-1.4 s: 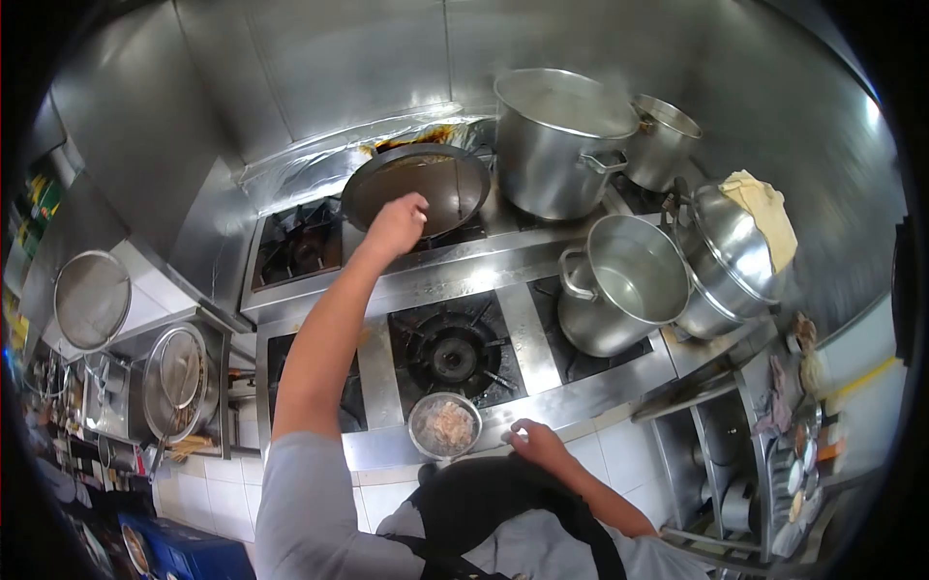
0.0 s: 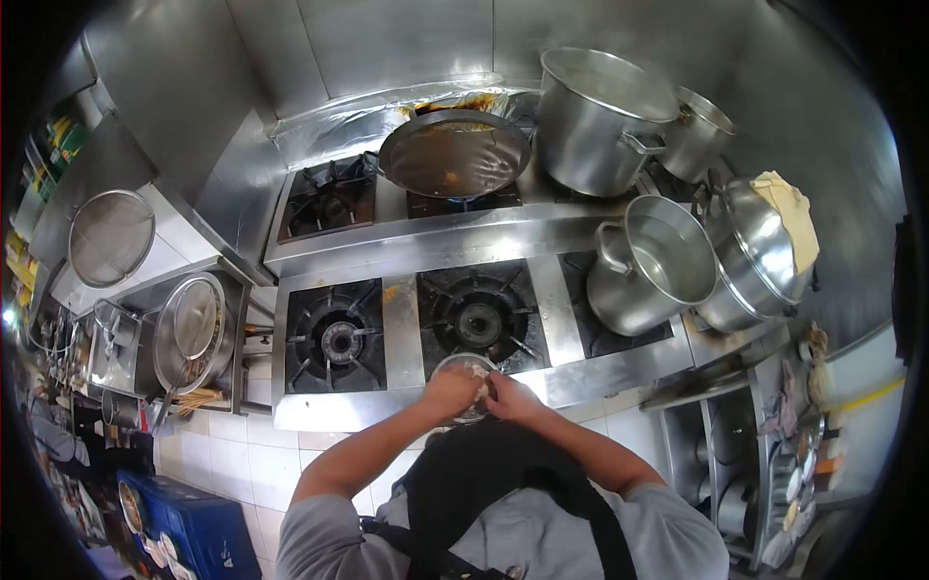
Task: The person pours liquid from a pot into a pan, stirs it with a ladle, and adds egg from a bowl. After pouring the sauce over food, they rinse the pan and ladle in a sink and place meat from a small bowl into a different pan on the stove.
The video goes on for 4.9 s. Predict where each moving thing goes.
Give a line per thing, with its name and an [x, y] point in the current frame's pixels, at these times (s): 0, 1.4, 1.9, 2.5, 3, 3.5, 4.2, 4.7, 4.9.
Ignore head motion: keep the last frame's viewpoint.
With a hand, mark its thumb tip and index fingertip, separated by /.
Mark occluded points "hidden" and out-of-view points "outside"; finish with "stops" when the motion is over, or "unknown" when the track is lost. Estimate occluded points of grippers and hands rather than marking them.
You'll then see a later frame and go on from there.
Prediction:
strip of raw meat: hidden [460, 370] [454, 365] [459, 375] [462, 373] [464, 355] [443, 352] [451, 346] [452, 348]
left hand: [473, 393]/[473, 384] [467, 384]/[473, 376] [471, 391]/[469, 363] [465, 401]/[460, 389] [463, 389]/[465, 382] [459, 397]/[461, 384] [438, 341]/[463, 338] [458, 349]/[467, 338] [458, 354]/[466, 346]
right hand: [485, 399]/[491, 383] [469, 373]/[479, 379] [464, 375]/[463, 378] [467, 379]/[471, 383] [472, 385]/[481, 381] [471, 369]/[487, 363] [461, 367]/[461, 362] [471, 366]/[467, 351] [475, 361]/[465, 344]

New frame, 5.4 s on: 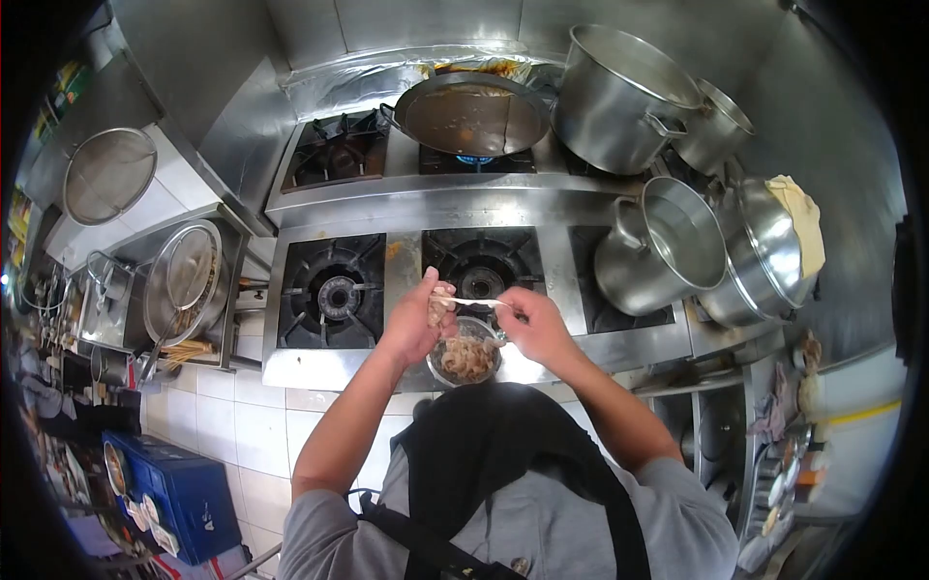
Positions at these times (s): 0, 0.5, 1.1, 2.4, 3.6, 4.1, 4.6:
strip of raw meat: [447, 303] [467, 308] [470, 301] hidden hidden hidden hidden
strip of raw meat: hidden hidden hidden [467, 354] [477, 319] [495, 327] [484, 326]
left hand: [437, 279]/[449, 285] [458, 321]/[458, 309] [463, 340]/[466, 332] [462, 225]/[456, 241] [452, 324]/[456, 310] [493, 345]/[488, 336] [475, 330]/[483, 323]
right hand: [500, 309]/[498, 313] [497, 296]/[497, 301] [491, 259]/[489, 268] [477, 359]/[477, 355] [485, 318]/[485, 315] [508, 328]/[507, 325] [511, 331]/[509, 328]

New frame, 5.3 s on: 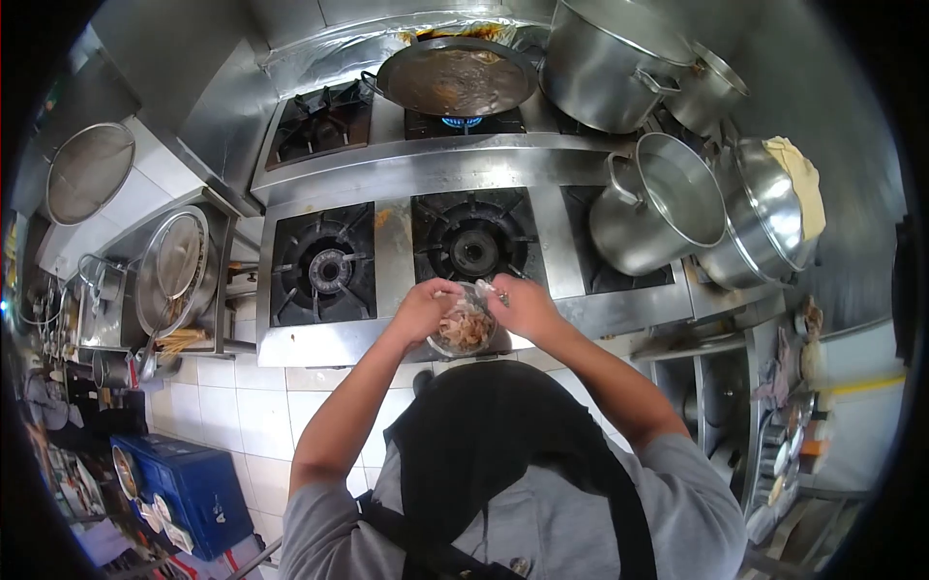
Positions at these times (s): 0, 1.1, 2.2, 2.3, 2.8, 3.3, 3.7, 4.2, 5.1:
strip of raw meat: [473, 294] [463, 300] [468, 285] [466, 278] [471, 281] [470, 269] [475, 192] [479, 92] hidden
left hand: [458, 299]/[462, 293] [465, 267]/[480, 273] [463, 244]/[471, 260] [460, 243]/[465, 263] [467, 247]/[486, 256] [462, 249]/[479, 252] [472, 195]/[478, 195] [476, 89]/[474, 85] [471, 328]/[481, 311]
right hand: [491, 298]/[497, 296] [468, 308]/[471, 299] [470, 292]/[467, 274] [473, 290]/[470, 271] [471, 286]/[473, 272] [469, 273]/[469, 256] [495, 266]/[499, 245] [560, 335]/[564, 324] [491, 327]/[491, 319]

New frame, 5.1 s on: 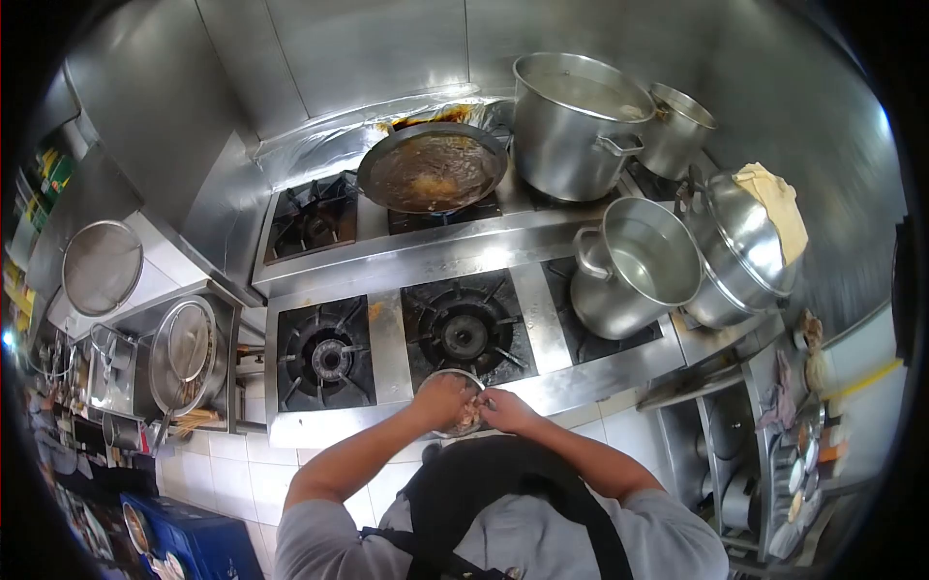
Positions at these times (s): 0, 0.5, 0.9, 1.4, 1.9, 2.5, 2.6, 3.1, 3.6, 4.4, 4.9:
piece of raw meat: hidden hidden [458, 382] [441, 370] [448, 386] [432, 371] [433, 372] [457, 375] [420, 247] hidden hidden
left hand: [462, 411]/[470, 395] [469, 406]/[471, 396] [457, 385]/[452, 379] [438, 371]/[440, 360] [445, 377]/[459, 374] [432, 349]/[430, 367] [431, 345]/[431, 367] [453, 357]/[464, 356] [424, 251]/[426, 253] [407, 200]/[406, 197] [464, 409]/[468, 396]
right hand: [480, 408]/[480, 400] [474, 407]/[479, 404] [461, 397]/[465, 386] [450, 392]/[447, 386] [448, 387]/[455, 379] [457, 392]/[454, 380] [463, 392]/[460, 379] [457, 378]/[460, 372] [496, 373]/[497, 365] [505, 403]/[506, 400] [480, 406]/[482, 403]

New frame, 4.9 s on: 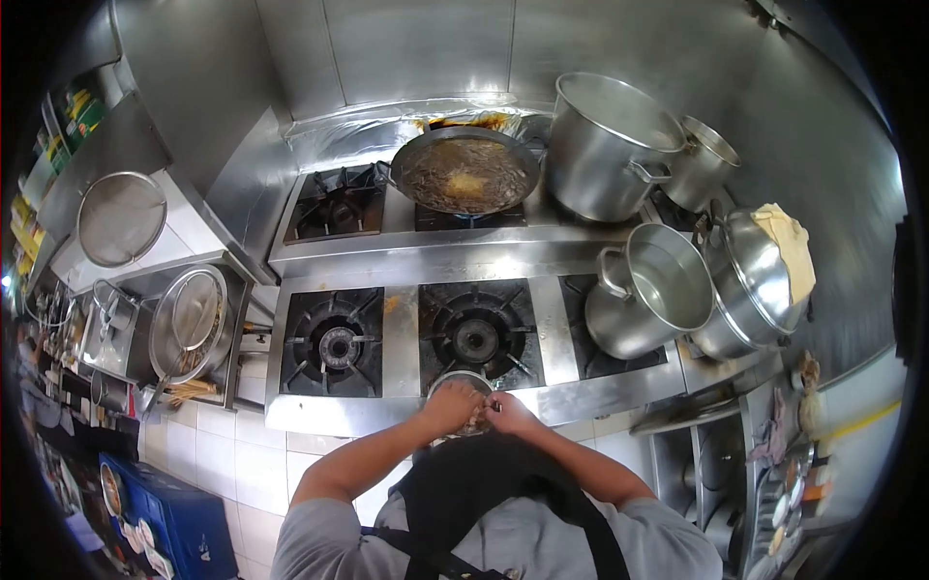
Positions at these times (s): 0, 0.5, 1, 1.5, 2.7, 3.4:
piece of raw meat: hidden hidden [468, 392] [472, 395] [462, 384] [481, 364]
left hand: [471, 410]/[477, 398] [467, 407]/[466, 396] [468, 391]/[469, 384] [462, 406]/[467, 390] [454, 340]/[462, 359] [477, 344]/[487, 342]
right hand: [487, 409]/[488, 407] [482, 407]/[484, 401] [472, 400]/[476, 392] [475, 398]/[483, 395] [465, 388]/[464, 377] [485, 365]/[482, 355]

